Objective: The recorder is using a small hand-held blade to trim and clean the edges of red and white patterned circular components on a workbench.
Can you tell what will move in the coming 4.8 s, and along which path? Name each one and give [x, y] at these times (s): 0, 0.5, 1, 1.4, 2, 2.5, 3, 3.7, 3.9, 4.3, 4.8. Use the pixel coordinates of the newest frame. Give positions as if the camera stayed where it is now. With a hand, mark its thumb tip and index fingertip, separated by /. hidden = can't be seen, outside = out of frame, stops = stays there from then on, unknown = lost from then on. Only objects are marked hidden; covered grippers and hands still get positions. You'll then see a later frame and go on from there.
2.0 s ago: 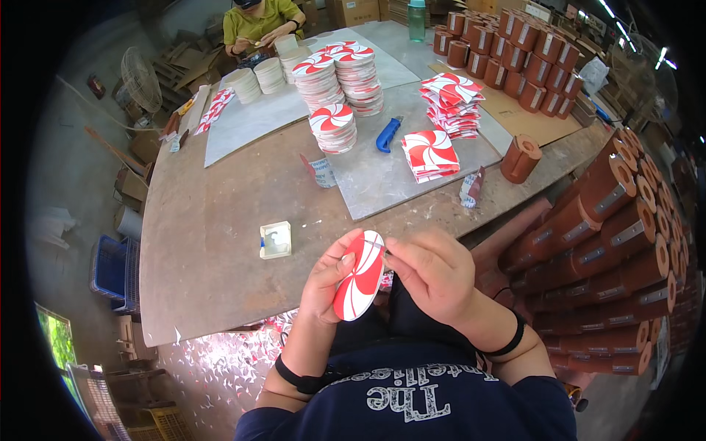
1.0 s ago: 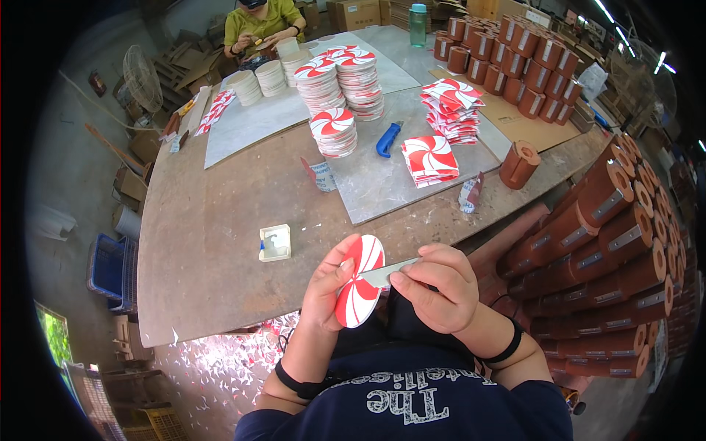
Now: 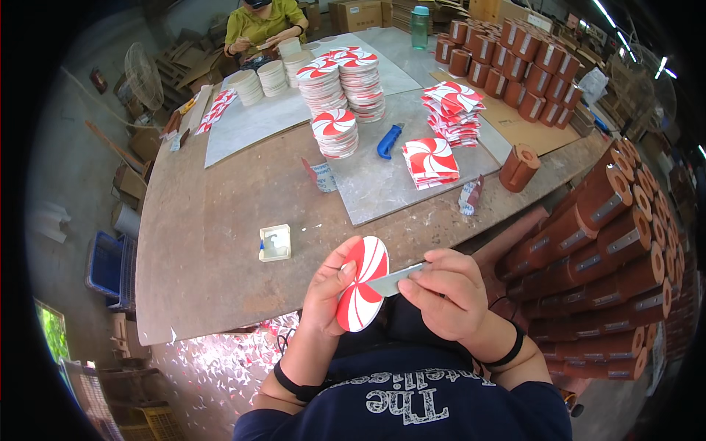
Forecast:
red and white swirl disc: [363, 283] [363, 280] [362, 281] [361, 281] [360, 282] [361, 284] [360, 283] [361, 287] [364, 290] [364, 291] [364, 301]
flat metal blade: [397, 279] [398, 276] [399, 274] [398, 273] [397, 271] [399, 274] [398, 275] [401, 275] [402, 268] [403, 275] [403, 258]

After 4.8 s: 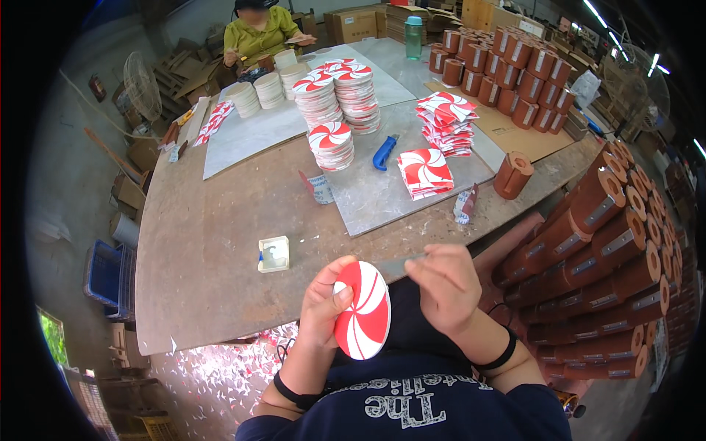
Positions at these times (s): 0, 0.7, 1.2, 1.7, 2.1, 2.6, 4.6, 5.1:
red and white swirl disc: [362, 310] [353, 276] [366, 285] [344, 263] [343, 259] [345, 253] [347, 290] [349, 290]
flat metal blade: [398, 268] [421, 236] [416, 231] stops
folded sandpaper piece: [464, 205] [464, 205] [464, 205] [464, 205] [483, 207] [378, 284] [389, 262] [387, 265]
left hand: [347, 288]/[350, 255] [342, 270]/[319, 250] [359, 281]/[348, 259] [340, 263]/[327, 243] [331, 266]/[333, 250] [367, 275]/[348, 249] [335, 285]/[335, 277] [336, 284]/[336, 276]
right hand: [416, 277]/[408, 274] [415, 226]/[417, 222] [378, 261]/[380, 262] [416, 213]/[417, 211] [481, 214]/[488, 201] [387, 300]/[381, 285] [394, 294]/[379, 277] [397, 289]/[380, 271]

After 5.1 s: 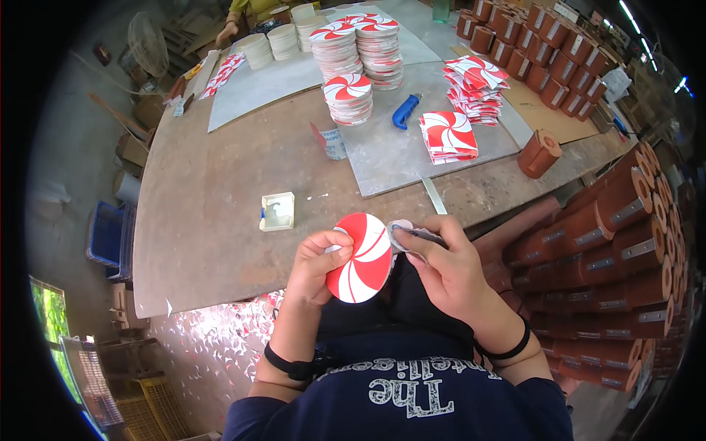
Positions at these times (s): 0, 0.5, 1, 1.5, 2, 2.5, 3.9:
red and white swirl disc: [359, 257] [356, 253] [351, 247] [354, 247] [345, 242] [347, 235] [357, 229]
folded sandpaper piece: [411, 237] [403, 238] [399, 228] [401, 225] [395, 241] [391, 256] [396, 259]
left hand: [345, 249]/[346, 241] [342, 246]/[343, 237] [336, 240]/[337, 231] [337, 242]/[337, 232] [330, 236]/[331, 226] [331, 229]/[334, 219] [342, 217]/[356, 206]
right hand: [414, 261]/[398, 240] [407, 261]/[393, 237] [406, 254]/[389, 228] [406, 254]/[389, 227] [403, 262]/[383, 240] [399, 269]/[383, 250] [406, 274]/[384, 253]

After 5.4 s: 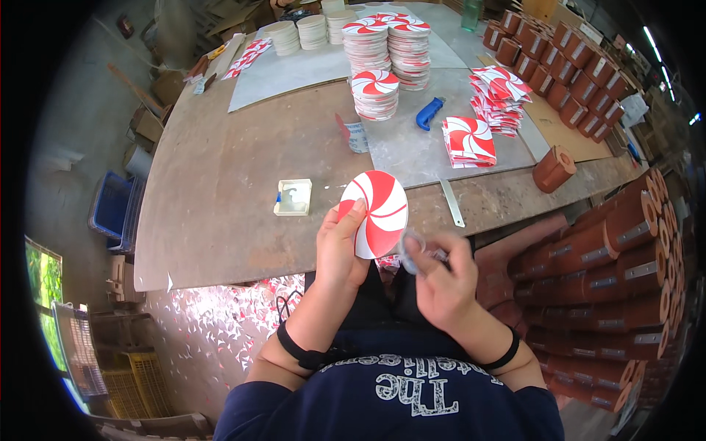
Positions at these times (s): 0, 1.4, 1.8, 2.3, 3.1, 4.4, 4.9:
red and white swirl disc: [373, 214] [386, 228] [378, 225] [376, 224] [375, 212] stops
folded sandpaper piece: [418, 251] [442, 208] [437, 199] [439, 210] [395, 273] [395, 272] [407, 263]
left hand: [358, 200]/[365, 196] [371, 216]/[363, 203] [363, 209]/[363, 198] [359, 208]/[361, 199] [358, 205]/[365, 196] [372, 210]/[361, 185] [373, 213]/[362, 191]
right hand: [415, 261]/[408, 248] [448, 227]/[445, 205] [437, 225]/[425, 200] [437, 241]/[423, 213] [401, 275]/[394, 265] [409, 278]/[393, 264] [415, 269]/[400, 252]

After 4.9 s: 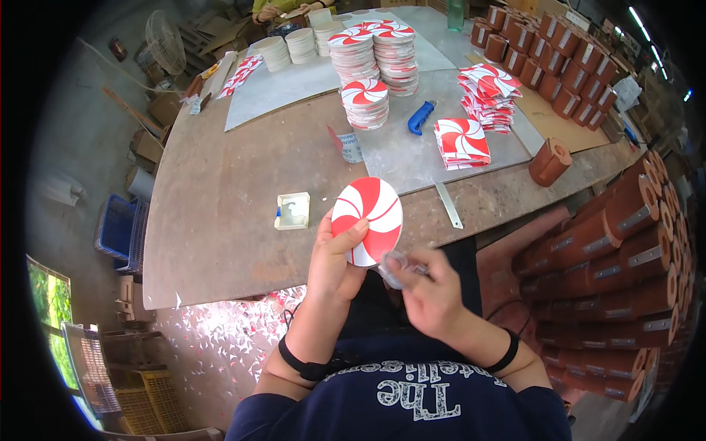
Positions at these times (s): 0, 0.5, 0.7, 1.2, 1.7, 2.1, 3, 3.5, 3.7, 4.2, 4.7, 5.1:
red and white swirl disc: [367, 220] [366, 225] [361, 223] [361, 226] [368, 228] [364, 226] [357, 224] [377, 268] [364, 275] [362, 264] [361, 240] [374, 234]
folded sandpaper piece: [399, 269] [419, 241] [399, 264] [395, 276] [411, 256] [413, 256] [440, 246] [433, 234] [430, 240] [413, 252] [403, 266] [412, 264]
left hand: [363, 223]/[352, 201] [361, 224]/[354, 202] [356, 224]/[346, 201] [355, 226]/[347, 200] [366, 229]/[356, 200] [361, 225]/[354, 198] [357, 231]/[320, 199] [374, 250]/[358, 200] [362, 254]/[363, 221] [357, 239]/[362, 213] [347, 215]/[349, 197] [355, 212]/[360, 195]
right hand: [409, 274]/[390, 259] [415, 262]/[406, 238] [403, 274]/[396, 261] [398, 277]/[398, 269] [408, 265]/[412, 259] [410, 268]/[403, 253] [420, 265]/[426, 237] [420, 257]/[423, 233] [424, 265]/[413, 241] [420, 268]/[402, 251] [411, 278]/[396, 259] [411, 277]/[400, 254]

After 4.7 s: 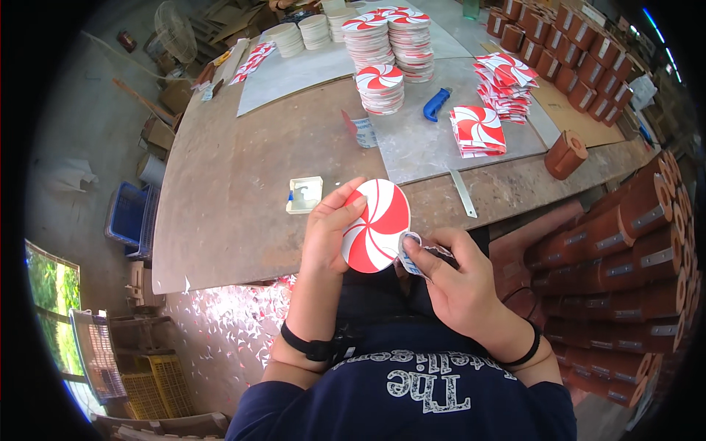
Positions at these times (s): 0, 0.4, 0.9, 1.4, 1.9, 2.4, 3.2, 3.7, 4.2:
red and white swirl disc: [375, 225] [388, 219] [388, 208] [383, 202] [379, 201] [389, 216] [383, 199] [391, 207] [385, 197]
folded sandpaper piece: [417, 252] [427, 251] [408, 258] [399, 263] [416, 241] [447, 191] [434, 218] [450, 199] [402, 252]
left hand: [362, 200]/[364, 181] [370, 196]/[375, 179] [364, 193]/[369, 179] [359, 190]/[366, 175] [357, 190]/[359, 176] [377, 205]/[372, 181] [367, 195]/[357, 181] [389, 204]/[372, 177] [380, 195]/[365, 175]
right hand: [424, 265]/[410, 245] [425, 264]/[415, 239] [408, 265]/[410, 257] [400, 267]/[408, 258] [414, 253]/[411, 235] [445, 219]/[435, 191] [431, 240]/[421, 213] [448, 222]/[438, 193] [410, 267]/[394, 245]

